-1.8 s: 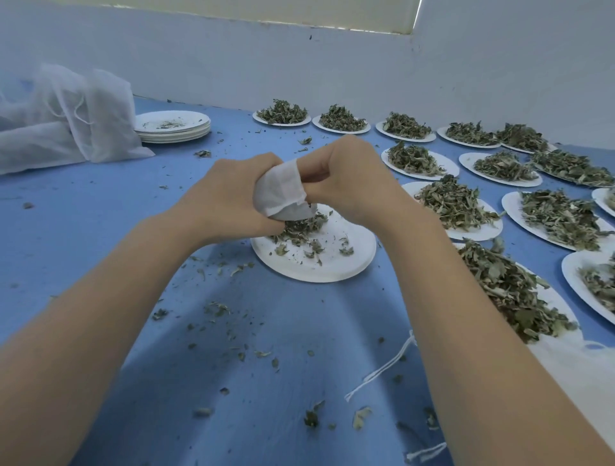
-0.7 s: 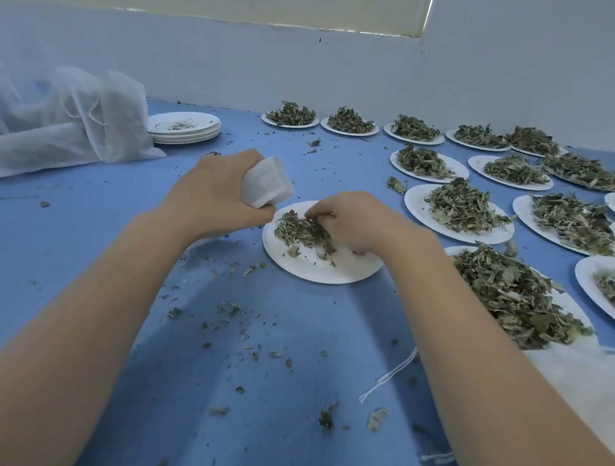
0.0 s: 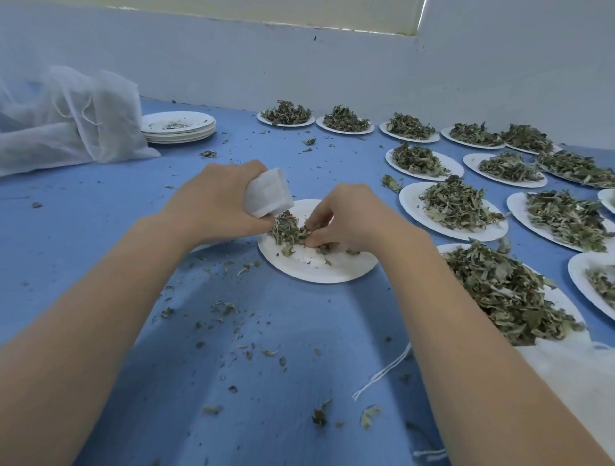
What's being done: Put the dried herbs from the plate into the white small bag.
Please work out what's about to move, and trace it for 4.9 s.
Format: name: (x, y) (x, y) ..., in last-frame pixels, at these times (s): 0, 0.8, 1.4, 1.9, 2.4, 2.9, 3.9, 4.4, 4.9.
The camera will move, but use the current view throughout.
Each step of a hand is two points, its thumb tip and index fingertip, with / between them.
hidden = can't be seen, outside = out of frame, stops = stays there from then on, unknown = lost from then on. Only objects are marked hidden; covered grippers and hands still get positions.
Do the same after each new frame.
small white drawstring bag: (267, 194) (280, 191) (284, 185) (259, 178) (246, 183) (254, 192) (257, 195) (264, 203) (271, 183)
bunch of dried herbs: (294, 233) (300, 183) (287, 228) (287, 228) (310, 243) (315, 239) (315, 261) (312, 208) hidden
left hand: (273, 217)/(267, 191) (294, 218)/(278, 193) (303, 208)/(288, 190) (268, 207)/(265, 172) (261, 212)/(249, 176) (268, 219)/(257, 187) (266, 223)/(256, 195) (268, 225)/(269, 191) (294, 210)/(287, 181)
right hand: (304, 243)/(302, 228) (288, 192)/(274, 180) (291, 192)/(282, 205) (287, 172)/(275, 157) (286, 235)/(285, 232) (345, 221)/(330, 227) (298, 259)/(293, 253) (324, 208)/(308, 209) (288, 187)/(267, 170)

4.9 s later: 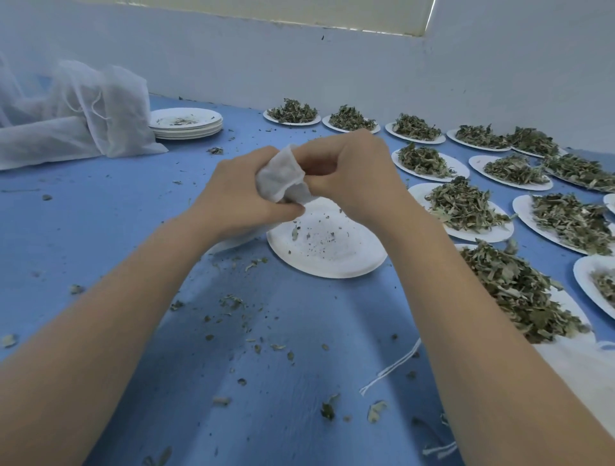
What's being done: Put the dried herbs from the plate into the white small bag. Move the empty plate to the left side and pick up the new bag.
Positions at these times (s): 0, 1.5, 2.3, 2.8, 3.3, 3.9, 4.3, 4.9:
small white drawstring bag: (281, 180) (282, 190) (275, 191) (265, 181) (201, 119) (130, 100) (121, 92) (121, 104)
white paper plate: (327, 238) (327, 238) (327, 238) (322, 236) (277, 152) (184, 105) (182, 112) (188, 115)
left hand: (303, 207)/(297, 178) (304, 218)/(303, 194) (278, 224)/(273, 189) (264, 209)/(255, 184) (223, 149)/(191, 136) (145, 121)/(99, 100) (119, 113)/(87, 87) (281, 132)/(278, 112)
right hand: (298, 184)/(278, 166) (308, 184)/(274, 179) (316, 186)/(301, 173) (303, 277)/(337, 195) (251, 182)/(309, 150) (159, 117)/(214, 121) (160, 121)/(203, 108) (290, 130)/(322, 115)

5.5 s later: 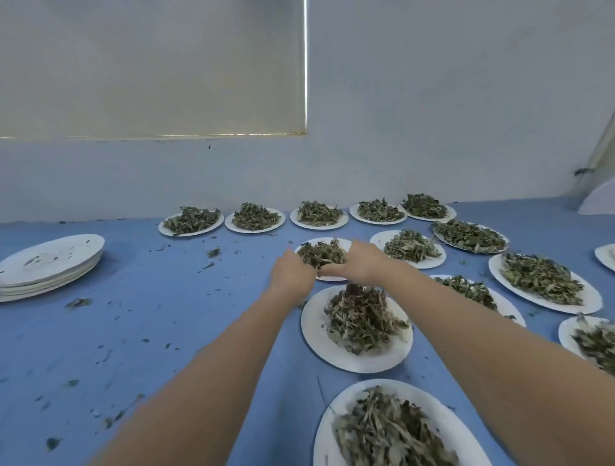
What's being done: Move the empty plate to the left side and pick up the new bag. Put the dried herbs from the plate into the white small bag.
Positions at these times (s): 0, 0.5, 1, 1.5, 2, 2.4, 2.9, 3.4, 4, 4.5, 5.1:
white paper plate: (325, 259) (323, 256) (266, 271) (168, 400) (141, 457) stops
small white drawstring bag: outside outside outside outside outside outside outside outside (60, 424) outside (61, 410)
bunch of dried herbs: (322, 254) (320, 246) (257, 268) (150, 410) outside stops
left hand: (300, 266)/(289, 254) (297, 253)/(289, 243) (219, 284)/(208, 260) (87, 443)/(78, 392) outside/(213, 454) outside outside outside (50, 340)/(54, 350) (160, 407)/(92, 275) (29, 449)/(59, 359)
right hand: (321, 267)/(353, 274) (307, 257)/(345, 260) (246, 277)/(288, 277) (123, 464)/(208, 385) outside/(228, 449) outside outside outside/(234, 465) outside/(111, 398) (63, 368)/(6, 379) (102, 336)/(133, 381)

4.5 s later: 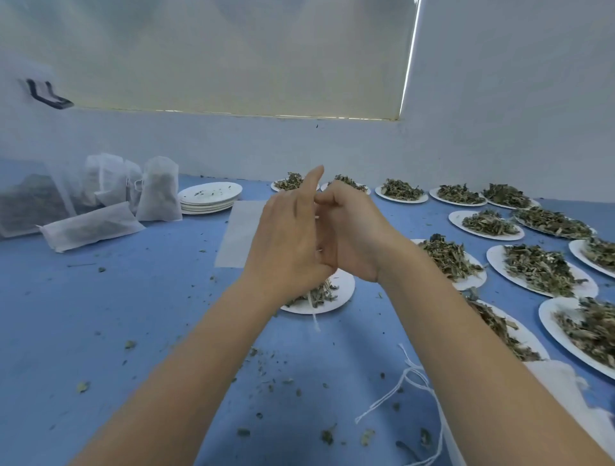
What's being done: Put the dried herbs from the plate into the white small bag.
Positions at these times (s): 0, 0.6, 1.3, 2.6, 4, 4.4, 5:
small white drawstring bag: (245, 233) (272, 249) (255, 267) (264, 247) (274, 254) (258, 252) (254, 256)
bunch of dried herbs: (317, 293) (317, 293) (295, 280) (296, 264) (300, 284) (300, 284) (295, 279)
left hand: (332, 250)/(315, 166) (255, 264)/(272, 222) (248, 275)/(255, 240) (276, 258)/(266, 226) (289, 268)/(277, 232) (271, 268)/(257, 231) (262, 270)/(252, 237)
right hand: (309, 203)/(281, 206) (317, 198)/(317, 235) (290, 273)/(288, 257) (285, 240)/(295, 224) (280, 259)/(277, 244) (289, 253)/(289, 240) (282, 270)/(279, 259)

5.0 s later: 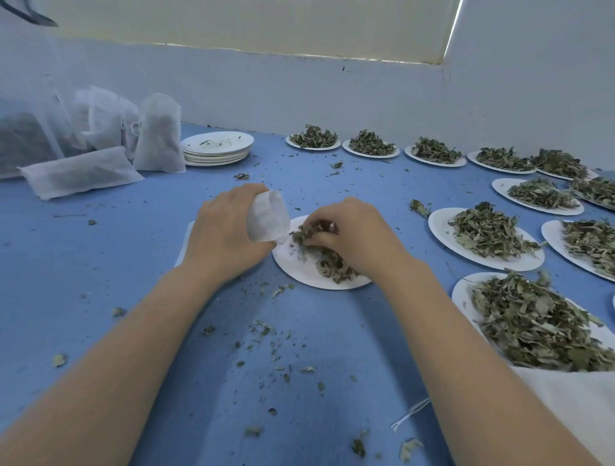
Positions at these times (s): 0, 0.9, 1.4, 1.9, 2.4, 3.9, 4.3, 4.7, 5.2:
small white drawstring bag: (266, 217) (290, 228) (289, 225) (292, 232) (292, 225) (284, 224) (288, 232) (293, 237) (286, 225)
bunch of dried herbs: (319, 246) (327, 242) (339, 260) (339, 260) (339, 260) (328, 244) (338, 264) stops
left hand: (277, 233)/(266, 192) (304, 250)/(289, 204) (306, 240)/(295, 198) (310, 254)/(299, 204) (303, 251)/(294, 199) (278, 248)/(278, 202) (294, 253)/(291, 209) (303, 255)/(303, 210) (279, 246)/(282, 200)
right hand: (300, 235)/(297, 221) (296, 230)/(291, 223) (300, 219)/(302, 209) (313, 234)/(280, 229) (295, 219)/(286, 229) (314, 229)/(310, 203) (303, 226)/(288, 231) (298, 250)/(298, 257) (320, 239)/(317, 217)

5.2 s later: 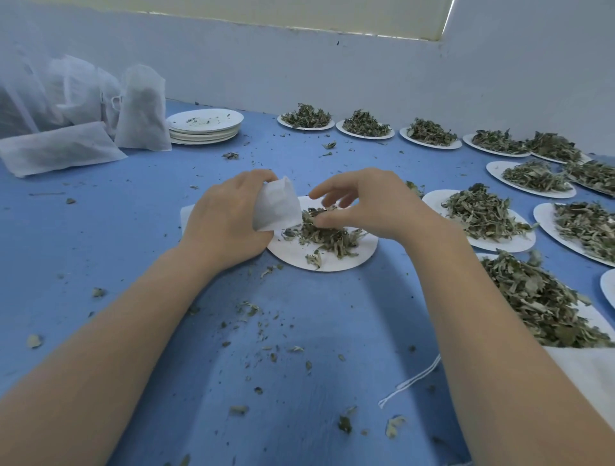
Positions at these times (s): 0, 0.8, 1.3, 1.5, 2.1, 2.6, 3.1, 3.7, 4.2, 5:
bunch of dried herbs: (329, 233) (317, 212) (312, 222) (314, 234) (314, 234) (314, 234) (314, 234) (303, 233) (310, 218) (287, 198)
left hand: (268, 226)/(271, 178) (270, 227)/(269, 178) (286, 222)/(274, 175) (292, 221)/(279, 176) (301, 226)/(291, 187) (282, 228)/(283, 177) (260, 217)/(261, 174) (260, 219)/(260, 178) (261, 221)/(261, 181) (281, 225)/(277, 177)
right hand: (310, 218)/(308, 196) (316, 193)/(316, 185) (303, 196)/(282, 178) (292, 196)/(278, 188) (298, 209)/(278, 199) (292, 212)/(268, 202) (337, 204)/(316, 189) (308, 250)/(317, 218) (339, 209)/(333, 212) (299, 205)/(273, 191)

